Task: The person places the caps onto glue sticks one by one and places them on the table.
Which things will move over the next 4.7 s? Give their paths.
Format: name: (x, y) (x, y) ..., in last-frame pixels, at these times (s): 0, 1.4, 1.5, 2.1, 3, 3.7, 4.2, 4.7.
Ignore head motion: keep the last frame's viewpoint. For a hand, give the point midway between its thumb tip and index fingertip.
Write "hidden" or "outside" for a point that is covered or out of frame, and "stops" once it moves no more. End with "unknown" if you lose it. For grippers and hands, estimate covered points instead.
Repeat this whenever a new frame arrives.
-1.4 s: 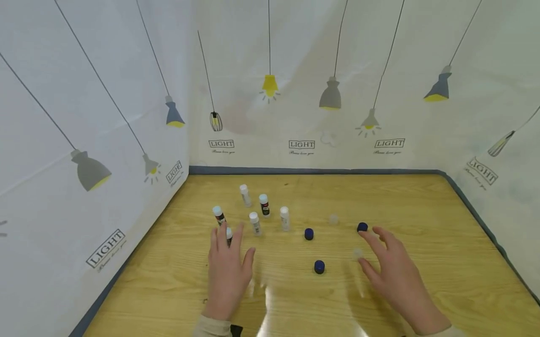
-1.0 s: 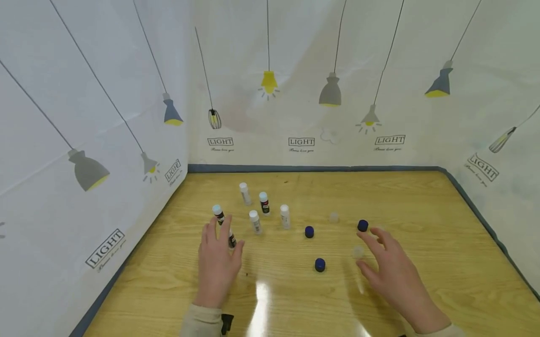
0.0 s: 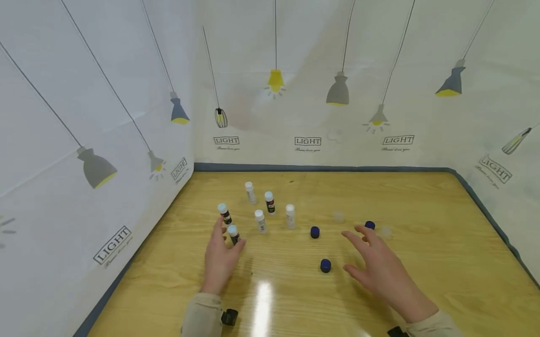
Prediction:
dark blue glue stick: (235, 235) (233, 234) (233, 234) (233, 234) (232, 231) (236, 228) (244, 228) (258, 228)
dark blue cap: (325, 266) (325, 266) (325, 266) (323, 265) (323, 264) (328, 257) (333, 247) (340, 240)
left hand: (235, 225) (241, 230) (241, 231) (241, 232) (240, 228) (243, 224) (251, 224) (263, 224)
right hand: (339, 246) (313, 255) (313, 256) (312, 262) (316, 260) (320, 254) (324, 247) (332, 238)

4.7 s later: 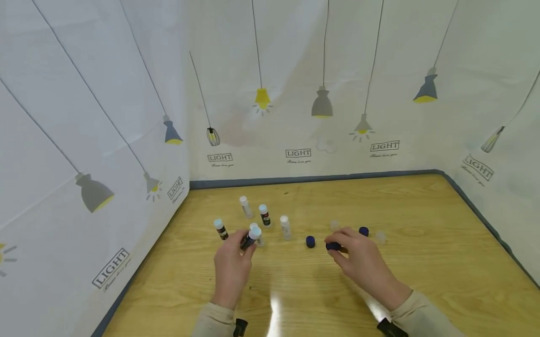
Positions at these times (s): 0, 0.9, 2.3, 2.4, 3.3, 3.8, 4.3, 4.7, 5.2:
dark blue glue stick: (250, 239) (268, 242) (295, 248) (296, 249) (303, 252) (305, 254) (306, 257) stops
dark blue cap: (332, 246) (333, 241) (334, 243) (333, 243) (327, 247) (324, 249) stops
left hand: (257, 235) (274, 239) (299, 246) (300, 247) (305, 250) (306, 250) (308, 254) stops

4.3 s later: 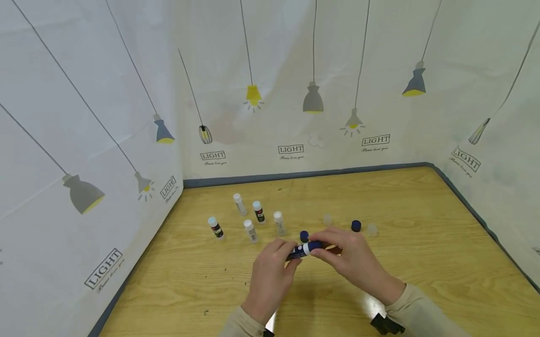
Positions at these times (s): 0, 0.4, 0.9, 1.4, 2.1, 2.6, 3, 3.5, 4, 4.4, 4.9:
dark blue glue stick: (299, 252) (299, 252) (301, 253) (304, 255) (310, 259) (321, 244) (334, 232) (348, 224) (364, 220) (374, 217) (391, 215)
dark blue cap: (315, 246) (315, 246) (316, 247) (316, 249) (320, 251) (337, 234) (351, 224) (366, 217) (383, 213) (393, 211) (409, 209)
left hand: (300, 249) (300, 251) (301, 252) (304, 254) (310, 258) (308, 249) (307, 245) (304, 241) (297, 239) (292, 235) (281, 231)
right hand: (308, 243) (308, 243) (309, 244) (310, 247) (313, 250) (329, 234) (343, 222) (358, 215) (372, 211) (381, 209) (396, 207)

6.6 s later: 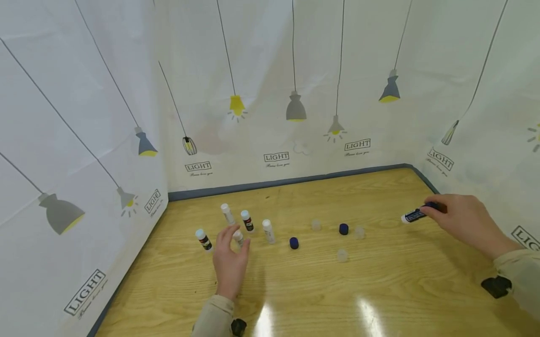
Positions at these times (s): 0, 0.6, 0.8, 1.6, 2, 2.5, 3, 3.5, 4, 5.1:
dark blue glue stick: (414, 215) (424, 219) (427, 221) (436, 227) stops
dark blue cap: (432, 207) (439, 207) (441, 209) (446, 214) (445, 213) (441, 215) stops
white glue stick: (239, 239) (238, 239) (238, 239) (239, 239) (240, 239) (239, 238) (237, 238) (239, 238) (242, 237) (255, 239)
left hand: (248, 230) (242, 229) (243, 231) (246, 235) (245, 234) (245, 233) (243, 234) (246, 233) (248, 233) (260, 235)
right hand: (414, 208) (420, 209) (423, 211) (431, 215) (429, 214) (425, 208) (416, 204) (390, 209) (365, 220) (336, 244)

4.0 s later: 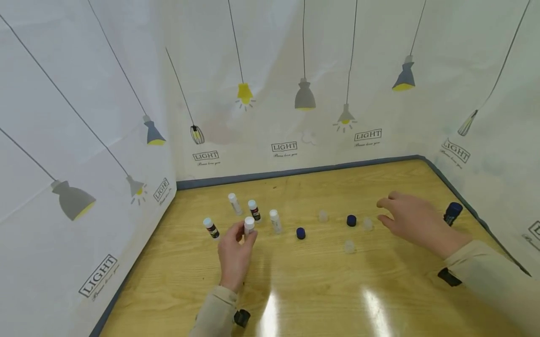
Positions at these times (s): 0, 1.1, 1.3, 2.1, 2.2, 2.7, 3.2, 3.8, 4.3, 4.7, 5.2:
white glue stick: (249, 228) (262, 230) (262, 231) (264, 233) (264, 233) (267, 234) (270, 236) (274, 238) (277, 240) stops
clear plastic cap: (350, 247) (350, 247) (350, 247) (348, 246) (349, 246) (348, 241) (344, 234) (341, 228) (339, 225) (337, 224) (334, 223)
left hand: (255, 223) (267, 226) (268, 227) (269, 229) (270, 229) (273, 230) (276, 233) (281, 235) (283, 236) stops
right hand: (374, 213) (344, 236) (342, 241) (343, 245) (343, 244) (342, 239) (338, 234) (334, 229) (331, 226) (330, 224) (327, 222)

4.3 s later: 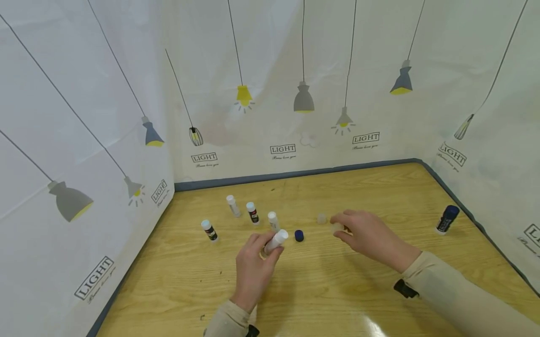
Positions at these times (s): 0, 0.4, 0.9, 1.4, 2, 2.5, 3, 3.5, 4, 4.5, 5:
white glue stick: (276, 242) (277, 242) (279, 241) (282, 242) (284, 244) (286, 245) (289, 246) stops
clear plastic cap: (337, 227) (336, 226) (332, 225) (328, 225) (320, 229) (315, 231) (310, 234) (307, 236) (306, 238) stops
left hand: (282, 238) (283, 240) (285, 238) (288, 239) (290, 240) (291, 241) (294, 243) stops
right hand: (330, 228) (329, 226) (325, 224) (322, 225) (314, 227) (309, 231) (304, 233) (302, 235) (301, 237) stops

